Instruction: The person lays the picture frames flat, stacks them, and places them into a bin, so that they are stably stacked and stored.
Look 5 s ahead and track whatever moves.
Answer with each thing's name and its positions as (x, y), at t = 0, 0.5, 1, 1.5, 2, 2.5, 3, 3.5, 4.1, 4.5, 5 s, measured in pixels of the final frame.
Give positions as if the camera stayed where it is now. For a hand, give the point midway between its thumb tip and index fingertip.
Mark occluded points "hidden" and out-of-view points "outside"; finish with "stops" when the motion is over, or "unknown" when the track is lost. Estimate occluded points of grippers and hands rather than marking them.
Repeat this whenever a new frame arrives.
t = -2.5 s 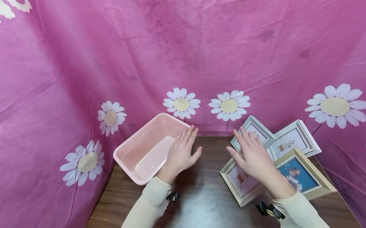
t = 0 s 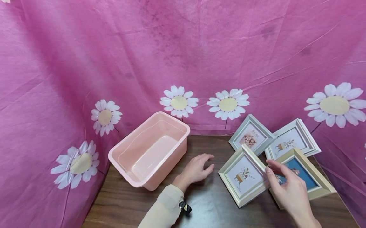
cream picture frame with deer print: (243, 176) (243, 176) (243, 176) (243, 176) (243, 176) (241, 174) (240, 173) (240, 172) (237, 171) (236, 171) (234, 171)
left hand: (220, 163) (223, 165) (227, 166) (230, 169) (230, 169) (228, 167) (227, 167) (224, 165) (219, 164) stops
right hand: (276, 166) (276, 171) (277, 175) (278, 177) (277, 176) (277, 175) (278, 174) (280, 173) (277, 171) stops

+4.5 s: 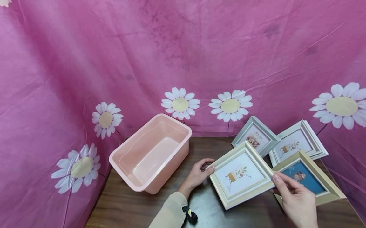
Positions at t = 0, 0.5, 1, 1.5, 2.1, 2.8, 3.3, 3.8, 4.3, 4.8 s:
left hand: (221, 166) (219, 165) (219, 164) (219, 167) (220, 174) (221, 178) (218, 177) (215, 178) (212, 181) (209, 181)

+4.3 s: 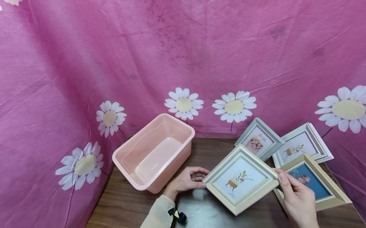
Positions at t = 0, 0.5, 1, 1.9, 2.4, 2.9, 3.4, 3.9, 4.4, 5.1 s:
cream picture frame with deer print: (239, 179) (238, 179) (235, 177) (231, 177) (228, 177) (226, 178) (226, 178) (225, 179) (223, 180) (224, 182)
left hand: (214, 182) (211, 182) (208, 178) (203, 173) (202, 170) (201, 168) stops
right hand: (286, 173) (284, 172) (281, 173) (271, 180) (268, 183) (267, 185) (266, 187) (263, 191) (260, 196) (260, 199)

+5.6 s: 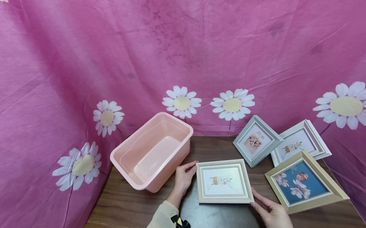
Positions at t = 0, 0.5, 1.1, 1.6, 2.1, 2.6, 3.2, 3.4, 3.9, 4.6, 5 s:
right hand: (258, 198) (258, 200) (257, 204) (256, 204) (256, 205) (256, 204) (258, 204) (262, 202) (264, 192) (273, 175) (278, 168)

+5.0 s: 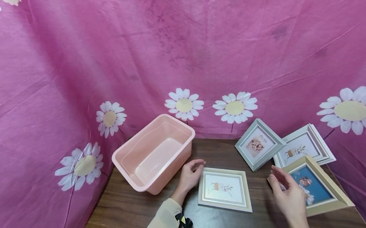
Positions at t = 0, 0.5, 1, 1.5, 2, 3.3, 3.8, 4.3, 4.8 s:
left hand: (210, 165) (211, 165) (213, 164) (214, 163) stops
right hand: (280, 172) (285, 165) (290, 159) (292, 154) (295, 149) (289, 143) (293, 142) (297, 140) (299, 140)

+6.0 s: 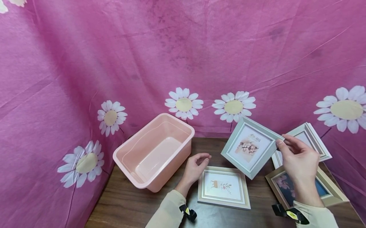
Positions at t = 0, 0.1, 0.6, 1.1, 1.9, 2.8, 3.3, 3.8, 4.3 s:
pale green picture frame with bouquet print: (249, 147) (249, 148) (246, 150) (244, 152) (241, 156) (237, 159) (236, 160) stops
right hand: (289, 138) (288, 139) (286, 140) (283, 142) (280, 145) (276, 147) stops

